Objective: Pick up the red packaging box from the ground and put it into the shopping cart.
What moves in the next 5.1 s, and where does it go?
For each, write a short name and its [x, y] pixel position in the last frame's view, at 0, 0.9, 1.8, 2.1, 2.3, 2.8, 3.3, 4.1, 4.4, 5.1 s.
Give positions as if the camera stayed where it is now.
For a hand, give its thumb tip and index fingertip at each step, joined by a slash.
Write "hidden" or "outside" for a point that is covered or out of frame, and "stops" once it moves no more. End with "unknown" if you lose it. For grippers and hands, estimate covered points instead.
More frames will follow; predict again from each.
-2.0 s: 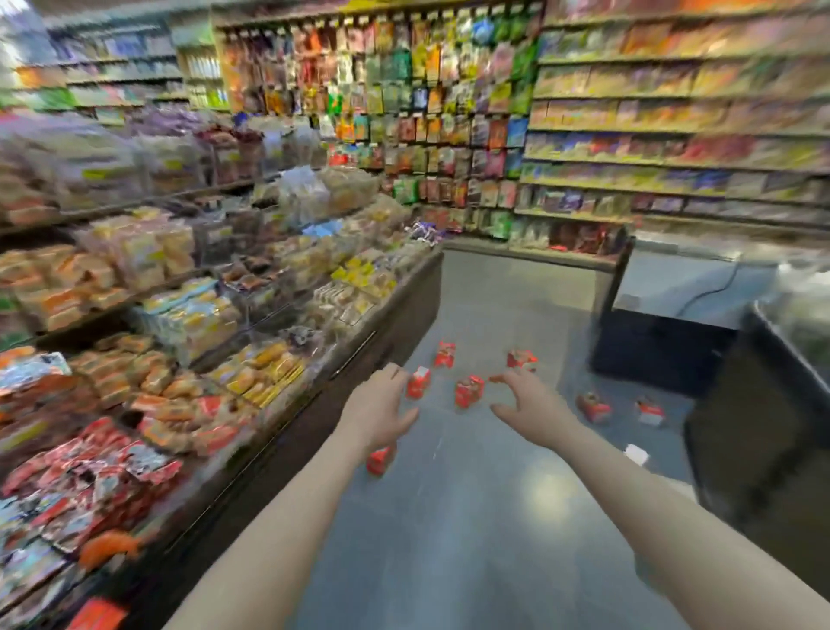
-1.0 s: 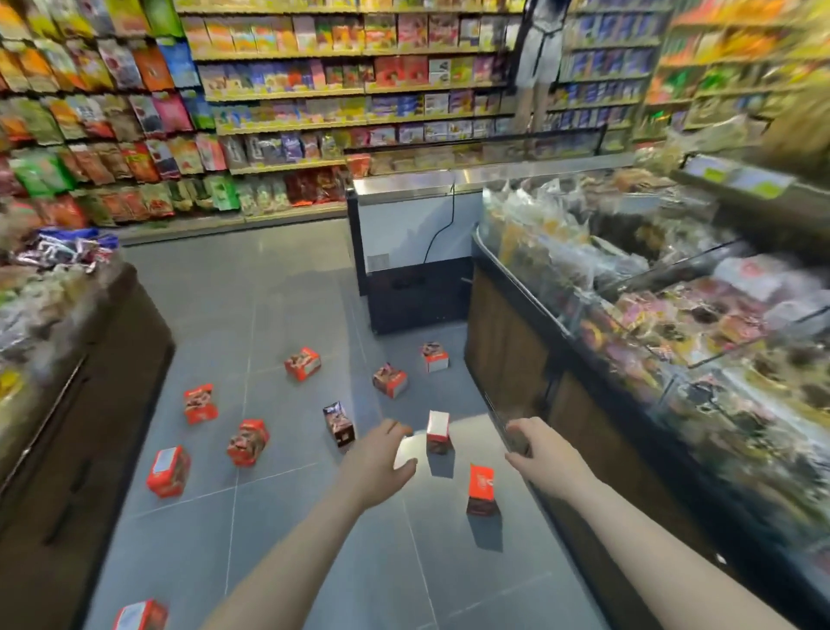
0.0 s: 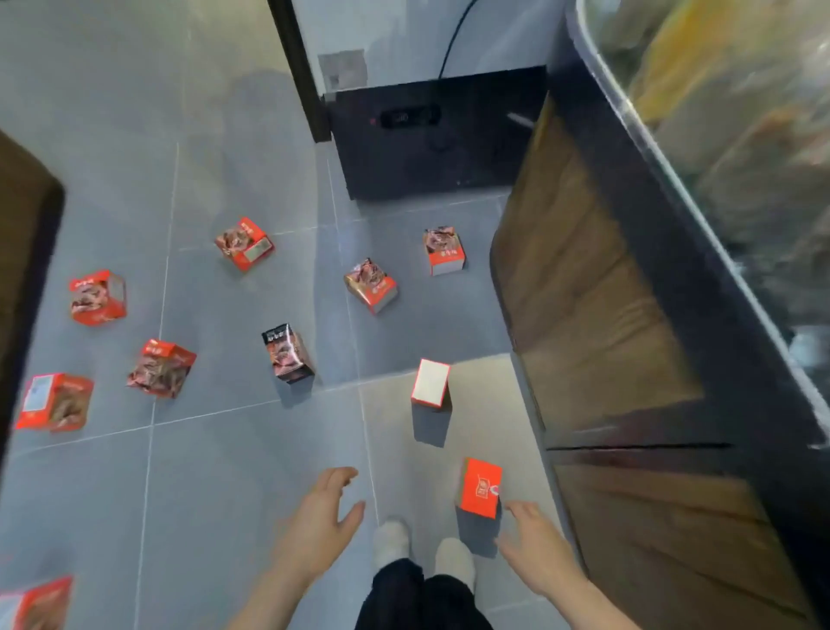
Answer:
red snack box: [480, 488] [436, 464] [192, 586] outside outside outside outside outside outside hidden
red snack box: [36, 608] [36, 608] [36, 608] [36, 608] [36, 608] [36, 608] [36, 608] outside outside hidden
left hand: [365, 502]/[355, 476] [371, 494]/[363, 461] outside/[144, 590] outside outside outside outside outside outside unknown
right hand: [496, 534]/[504, 503] [434, 495]/[443, 436] [213, 603]/[166, 535] outside outside outside outside outside outside unknown

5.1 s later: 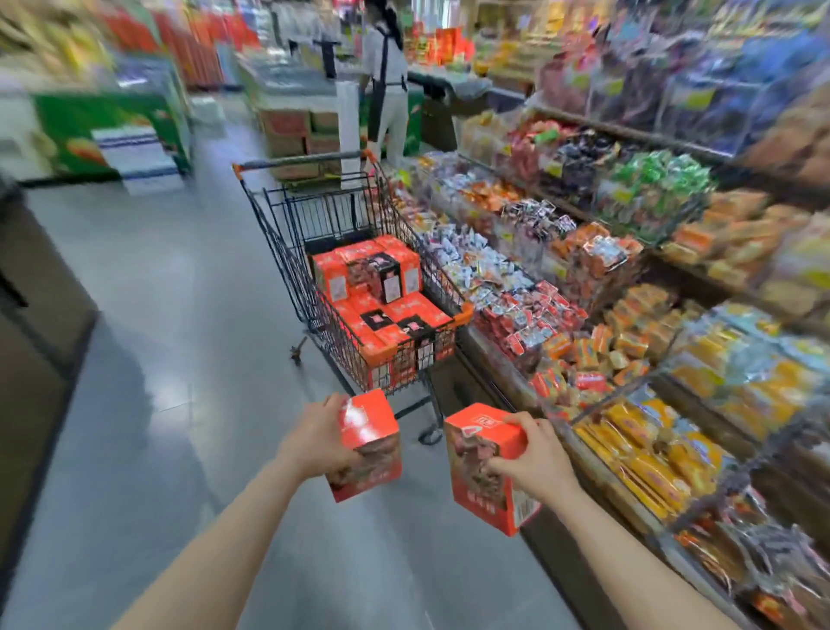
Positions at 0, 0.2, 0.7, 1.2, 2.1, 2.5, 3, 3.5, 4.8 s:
red snack box: [366, 444] [300, 396] [233, 324] [285, 223] [360, 265] [366, 279] [360, 265] [360, 265] hidden
red snack box: [490, 468] [419, 410] [341, 316] [357, 261] [374, 281] [365, 293] [349, 291] [336, 280] hidden
left hand: [368, 462]/[349, 401] [296, 411]/[296, 362] [232, 338]/[230, 301] [284, 237]/[281, 211] [352, 276]/[378, 262] [344, 289]/[372, 277] [340, 256]/[353, 259] [337, 252]/[354, 253] [378, 282]/[408, 276]
right hand: [486, 462]/[502, 421] [417, 409]/[436, 372] [339, 316]/[360, 288] [358, 264]/[373, 246] [359, 272]/[394, 277] [348, 288]/[381, 286] [337, 295]/[363, 277] [329, 290]/[351, 269] [321, 338]/[345, 345]

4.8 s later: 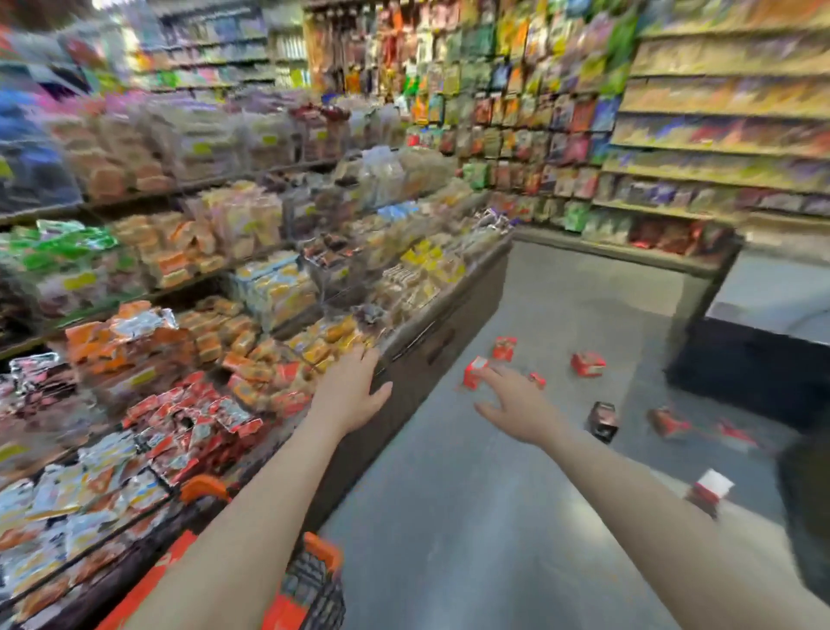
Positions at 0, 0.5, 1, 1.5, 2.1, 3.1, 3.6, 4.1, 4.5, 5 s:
red snack box with white bottom: [708, 491] [708, 491] [708, 491] [708, 491] [708, 491] [702, 464] [710, 397] [627, 380] [581, 401] [563, 423]
left hand: [391, 381]/[378, 354] [611, 318]/[603, 297] [661, 313]/[661, 298] [698, 325]/[699, 320] [722, 343]/[714, 350] [669, 428]/[665, 426] [706, 380]/[699, 397] [634, 370]/[611, 369] [587, 397]/[567, 386] [571, 420]/[550, 409]
right hand: [476, 406]/[474, 376] [689, 325]/[681, 310] [739, 326]/[742, 315] [792, 357]/[802, 354] [789, 389]/[799, 396] [708, 454]/[715, 454] [730, 391]/[728, 385] [663, 381]/[663, 374] [620, 395]/[621, 393] [595, 413]/[602, 403]

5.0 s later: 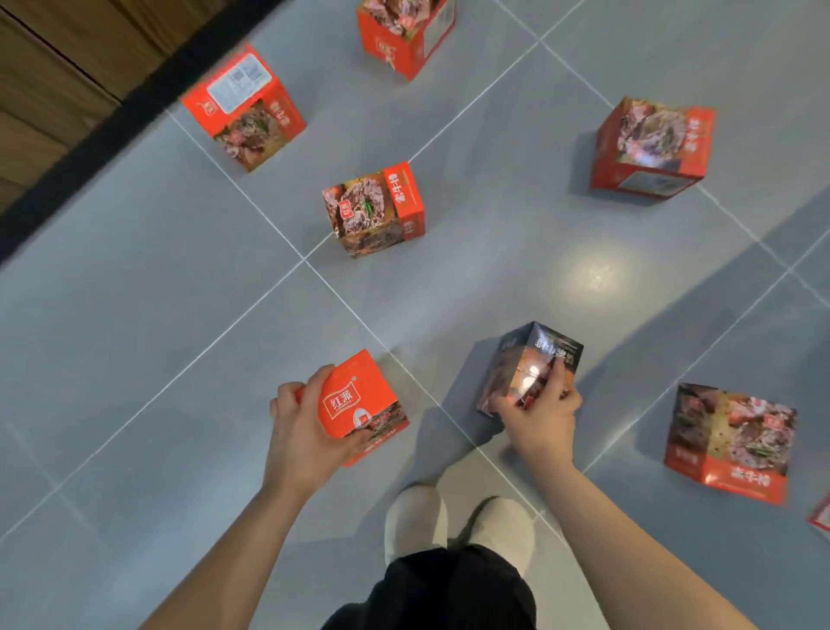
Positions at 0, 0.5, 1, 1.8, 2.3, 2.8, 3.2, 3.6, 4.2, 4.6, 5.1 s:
black snack box: [529, 370] [753, 303] hidden hidden hidden hidden hidden hidden hidden hidden hidden

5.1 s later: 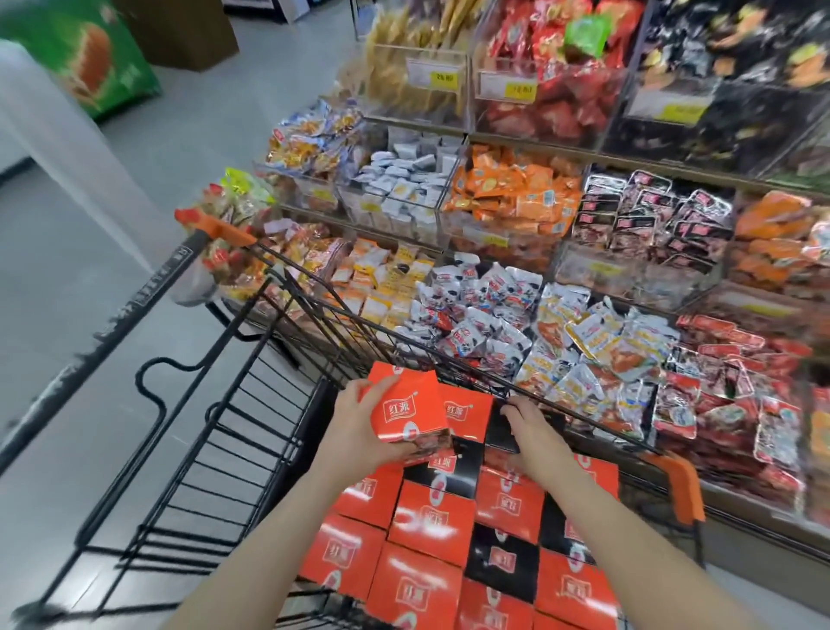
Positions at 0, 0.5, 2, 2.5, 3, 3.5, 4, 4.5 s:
red snack box with white bottom: [410, 414] [492, 441] [518, 522] hidden hidden hidden hidden hidden
black snack box: [508, 431] hidden [533, 448] [533, 448] hidden hidden hidden hidden
left hand: [417, 445]/[395, 373] [494, 465]/[490, 372] [529, 459]/[535, 409] outside unknown
right hand: [505, 456]/[499, 406] [505, 471]/[507, 389] [623, 523]/[641, 472] outside unknown

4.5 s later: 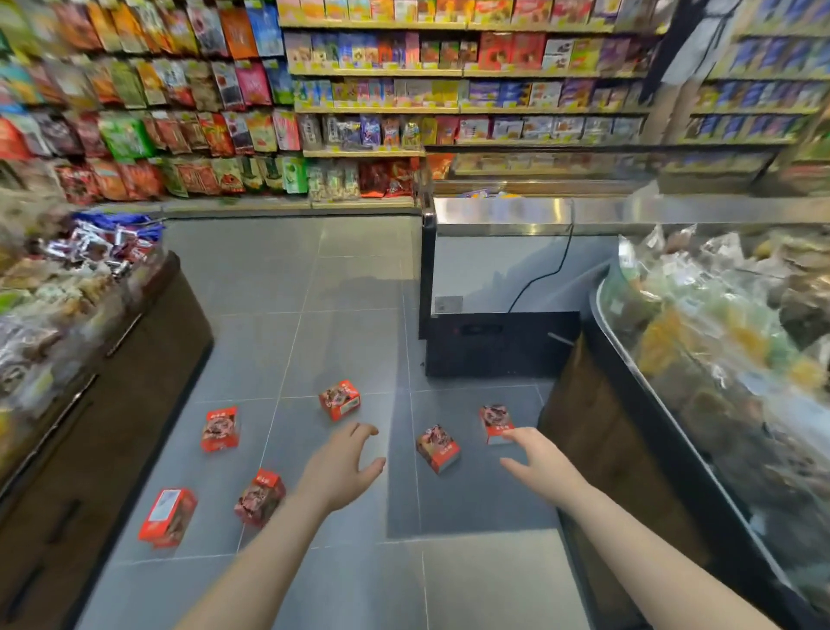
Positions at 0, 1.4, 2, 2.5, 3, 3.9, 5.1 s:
red snack box: [438, 448] [438, 448] [439, 439] [458, 419] [450, 417] [398, 375] hidden
red snack box: [497, 422] [497, 422] [497, 422] [497, 422] [494, 418] [450, 342] outside
left hand: [383, 455]/[375, 429] [422, 432]/[415, 427] [426, 435]/[413, 434] [456, 411]/[442, 405] [452, 416]/[440, 403] [409, 373]/[373, 360] unknown
right hand: [503, 462]/[502, 436] [456, 436]/[463, 424] [444, 457]/[451, 426] [469, 427]/[480, 413] [487, 432]/[504, 413] [451, 333]/[451, 321] outside

